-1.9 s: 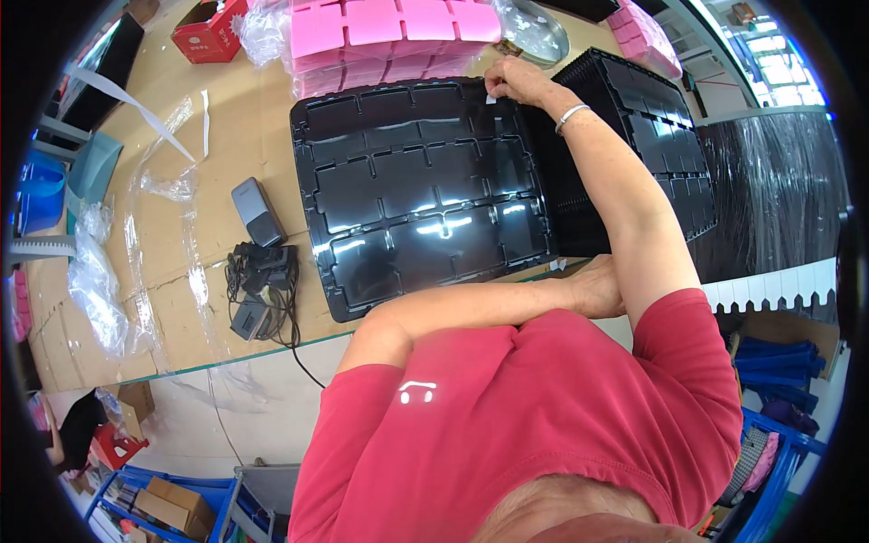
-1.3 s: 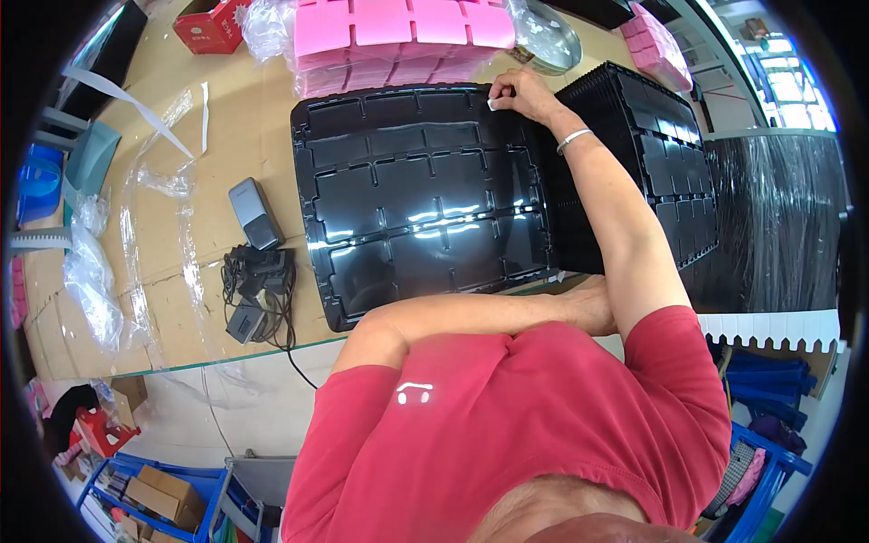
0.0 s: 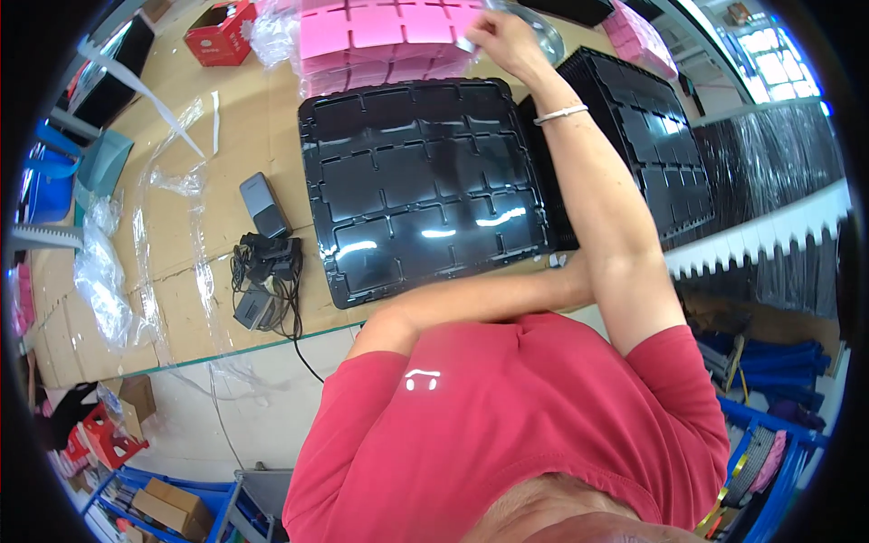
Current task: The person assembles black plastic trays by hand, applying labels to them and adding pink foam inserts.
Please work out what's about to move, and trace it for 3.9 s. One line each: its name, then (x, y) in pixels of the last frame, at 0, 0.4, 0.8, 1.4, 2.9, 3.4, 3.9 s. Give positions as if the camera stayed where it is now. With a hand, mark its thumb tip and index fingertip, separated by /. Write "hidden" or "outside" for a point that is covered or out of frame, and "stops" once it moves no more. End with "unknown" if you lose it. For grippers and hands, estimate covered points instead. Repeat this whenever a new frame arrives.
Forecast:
long white notched label strip: (760, 233) (664, 164) (674, 186) (690, 125) (641, 278) hidden hidden
small white label: (466, 45) (622, 273) hidden hidden hidden hidden hidden
left hand: (631, 288)/(638, 265) (607, 218)/(593, 214) (607, 241)/(592, 236) (589, 236)/(574, 234) (731, 312)/(728, 304) unknown
right hand: (468, 32)/(471, 32) (630, 273)/(634, 260) (618, 233)/(628, 229) (585, 199)/(588, 199) unknown

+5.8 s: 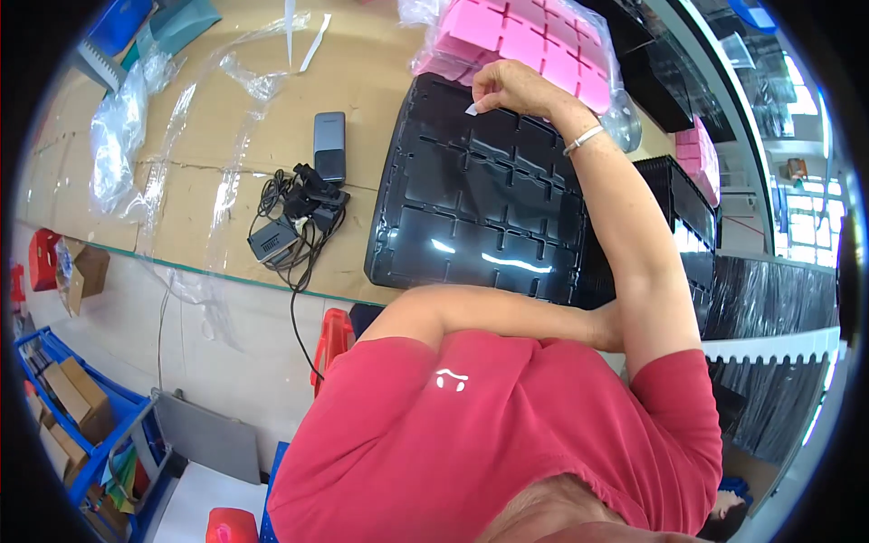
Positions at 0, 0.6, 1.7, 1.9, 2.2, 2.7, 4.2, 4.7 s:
long white notched label strip: (774, 348) (787, 335) (785, 341) (771, 347) (749, 309) (678, 293) (705, 399) (710, 373)
small white label: (472, 110) (447, 108) (445, 106) (452, 91) (526, 86) (602, 372) hidden hidden
small white label: hidden hidden hidden hidden hidden hidden (559, 287) (542, 271)
left hand: (659, 348)/(669, 330) (654, 324)/(651, 314) (646, 320)/(647, 316) (640, 327)/(652, 319) (660, 314)/(646, 313) (646, 319)/(638, 316) (615, 401)/(619, 394) (615, 379)/(619, 372)
right hand: (477, 107)/(481, 98) (452, 105)/(453, 95) (446, 98)/(447, 96) (456, 76)/(460, 75) (552, 83)/(555, 73) (627, 346)/(638, 338) (568, 285)/(572, 280) (546, 267)/(549, 261)

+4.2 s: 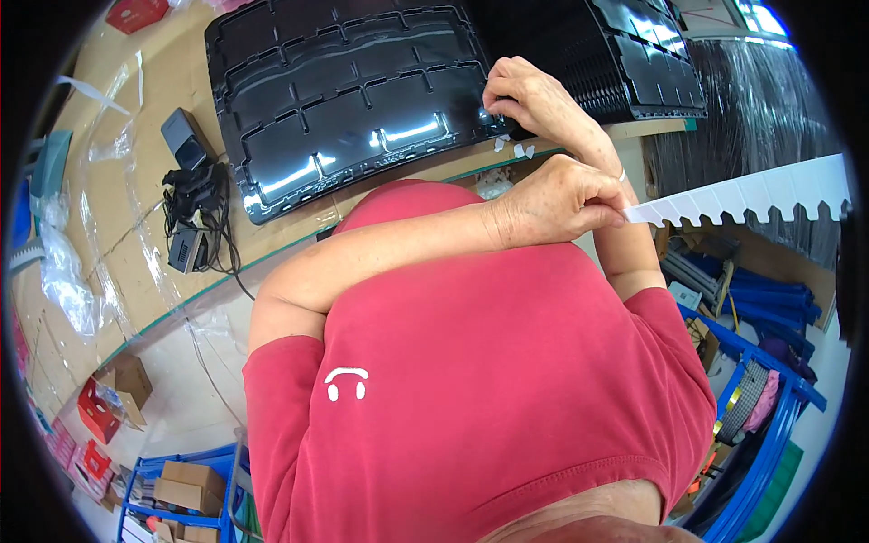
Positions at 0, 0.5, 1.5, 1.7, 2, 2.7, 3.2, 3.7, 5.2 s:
long white notched label strip: (747, 194) (739, 155) (737, 157) (737, 158) (738, 159) (739, 152) (738, 157) (739, 151) hidden
small white label: (486, 114) (464, 108) (462, 109) (462, 108) (463, 112) (464, 111) (465, 110) (509, 107) hidden
left hand: (619, 226)/(621, 215) (606, 195)/(607, 184) (609, 184)/(607, 171) (611, 184)/(610, 170) (610, 186)/(610, 172) (609, 188)/(613, 171) (609, 184)/(611, 175) (614, 199)/(613, 191) unknown
right hand: (496, 106)/(496, 99) (466, 102)/(466, 94) (467, 109)/(464, 97) (467, 110)/(464, 98) (467, 111)/(466, 102) (471, 113)/(460, 100) (464, 99)/(464, 94) (522, 103)/(526, 95) (297, 154)/(299, 144)

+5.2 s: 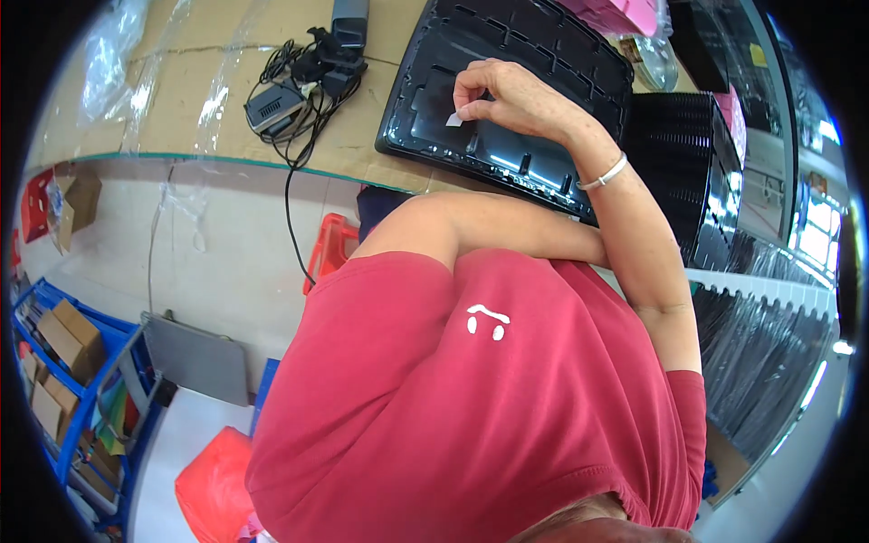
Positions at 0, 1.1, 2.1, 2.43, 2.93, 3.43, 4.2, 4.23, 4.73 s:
long white notched label strip: hidden (776, 291) (753, 292) (738, 274) (748, 137) (730, 231) stops
small white label: (454, 119) (440, 117) (524, 127) (628, 281) hidden hidden hidden hidden hidden
right hand: (464, 116)/(471, 110) (445, 120)/(447, 99) (555, 125)/(560, 120) (636, 284)/(638, 283) (576, 217)/(571, 206) (679, 60)/(698, 68) (590, 13)/outside (587, 11)/outside (585, 8)/outside

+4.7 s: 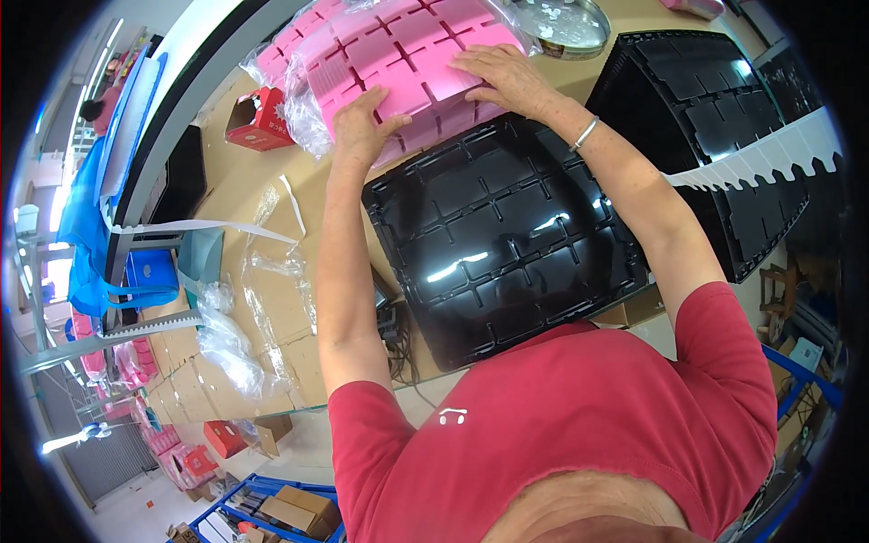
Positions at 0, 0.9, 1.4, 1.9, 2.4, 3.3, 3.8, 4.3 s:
pink slotted foam sheet: (410, 57) (408, 58) (406, 59) (394, 71) (477, 206) (498, 257) (505, 251) (497, 257)
left hand: (407, 118)/(381, 88) (407, 126)/(385, 93) (414, 128)/(385, 89) (437, 118)/(384, 72) (446, 266)/(454, 243) (464, 310)/(468, 292) (441, 295)/(445, 280) (447, 299)/(450, 286)
right hand: (470, 95)/(450, 59) (460, 99)/(440, 70) (453, 83)/(450, 72) (470, 77)/(461, 70) (567, 231)/(564, 229) (571, 280)/(574, 260) (612, 214)/(608, 203) (608, 212)/(603, 205)

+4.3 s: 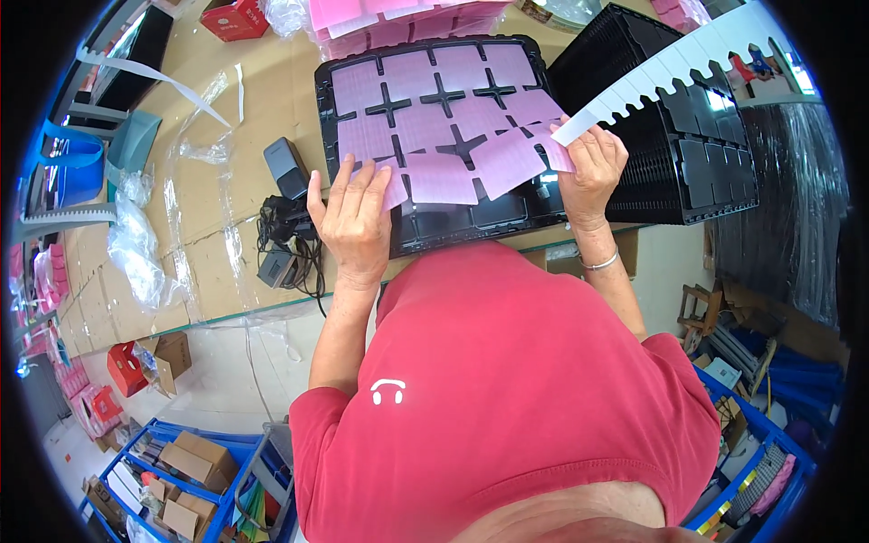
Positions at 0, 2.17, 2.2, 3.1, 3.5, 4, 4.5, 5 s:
left hand: (376, 186)/(384, 167) (433, 268)/(389, 200) (435, 270)/(397, 201) (433, 240)/(384, 175) (428, 132)/(379, 90) (410, 110)/(350, 79) (384, 111)/(346, 76) (414, 264)/(368, 218)
right hand: (560, 139)/(556, 129) (527, 243)/(539, 195) (527, 242)/(539, 194) (497, 133)/(520, 89) (483, 89)/(509, 58) (485, 90)/(509, 60) (500, 83)/(521, 49) (527, 228)/(552, 180)

